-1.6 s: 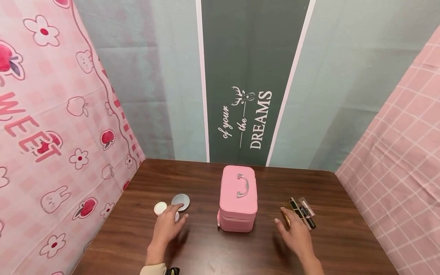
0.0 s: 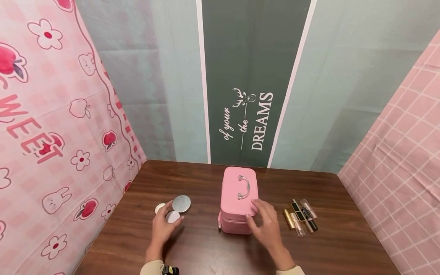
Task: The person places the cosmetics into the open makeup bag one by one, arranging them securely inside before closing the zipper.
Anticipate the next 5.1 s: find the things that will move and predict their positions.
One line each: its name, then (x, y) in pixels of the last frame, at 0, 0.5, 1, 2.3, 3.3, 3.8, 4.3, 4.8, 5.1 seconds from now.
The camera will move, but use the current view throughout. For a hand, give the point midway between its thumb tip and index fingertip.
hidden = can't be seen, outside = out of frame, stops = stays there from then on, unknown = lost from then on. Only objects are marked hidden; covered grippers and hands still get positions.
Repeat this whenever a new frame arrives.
round silver-lidded container: (181, 203) (181, 203) (181, 203) (183, 201) (182, 199) (183, 199) (185, 198) (191, 201) (193, 200)
left hand: (180, 212) (183, 207) (185, 202) (186, 205) (185, 202) (186, 203) (188, 201) (196, 203) (198, 203)
right hand: (254, 210) (237, 210) (230, 211) (232, 208) (239, 199) (243, 201) (248, 198) (256, 196) (259, 196)

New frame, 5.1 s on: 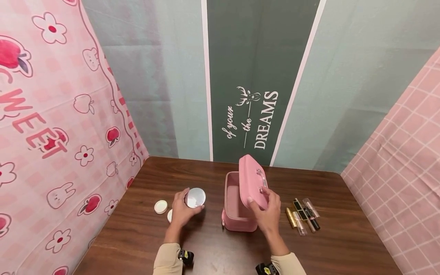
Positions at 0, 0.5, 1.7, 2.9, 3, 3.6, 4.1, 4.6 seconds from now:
pink makeup case: (245, 196) (247, 195) (253, 197) (255, 199) stops
round silver-lidded container: (195, 198) (202, 197) (216, 192) (228, 185) (229, 185) (233, 185) (241, 186) (243, 185)
left hand: (199, 201) (206, 200) (221, 194) (232, 189) (233, 188) (237, 189) (243, 189) (247, 190)
right hand: (261, 196) (270, 195) (284, 198) (295, 202) (295, 203) (296, 205) stops

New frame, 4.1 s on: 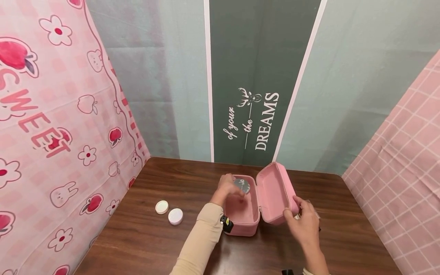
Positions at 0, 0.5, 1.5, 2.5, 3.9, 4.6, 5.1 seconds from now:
round silver-lidded container: (241, 186) (244, 185) (246, 193) (243, 198) stops
left hand: (244, 190) (247, 190) (251, 194) (251, 199) (238, 202) (224, 210) (215, 216)

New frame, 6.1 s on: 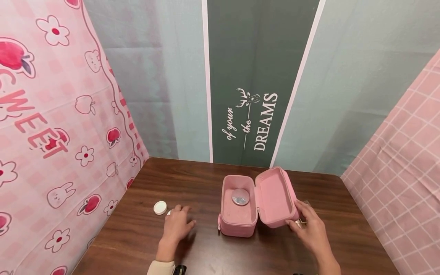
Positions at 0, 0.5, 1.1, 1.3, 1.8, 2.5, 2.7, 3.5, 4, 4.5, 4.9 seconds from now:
pale lavender cosmetic jar: (173, 217) (173, 217) (173, 217) (174, 217) (174, 217) (173, 217) (178, 215) (181, 214) (188, 213) (195, 212) (200, 209)
left hand: (196, 218) (191, 220) (179, 218) (176, 219) (175, 221) (177, 221) (181, 218) (185, 218) (192, 217) (199, 217) (205, 214)

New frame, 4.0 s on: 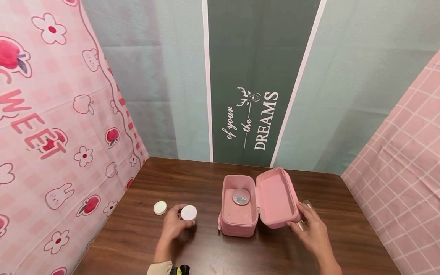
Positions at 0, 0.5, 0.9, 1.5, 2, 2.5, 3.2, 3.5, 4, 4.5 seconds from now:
pale lavender cosmetic jar: (188, 214) (196, 212) (201, 209) (207, 205) (212, 205) (216, 199) (226, 195) (231, 196) (238, 195) (243, 197)
left hand: (192, 218) (200, 217) (205, 215) (212, 211) (216, 210) (221, 205) (230, 201) (234, 202) (241, 203) (243, 201)

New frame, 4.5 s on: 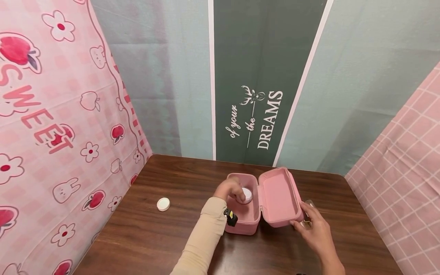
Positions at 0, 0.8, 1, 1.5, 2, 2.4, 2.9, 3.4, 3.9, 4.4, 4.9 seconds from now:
pale lavender cosmetic jar: (245, 196) (249, 199) (246, 205) (248, 208) stops
left hand: (246, 199) (250, 204) (251, 203) (253, 209) (253, 206) (252, 207) (249, 208) (241, 206) (233, 207) (227, 207) (217, 206)

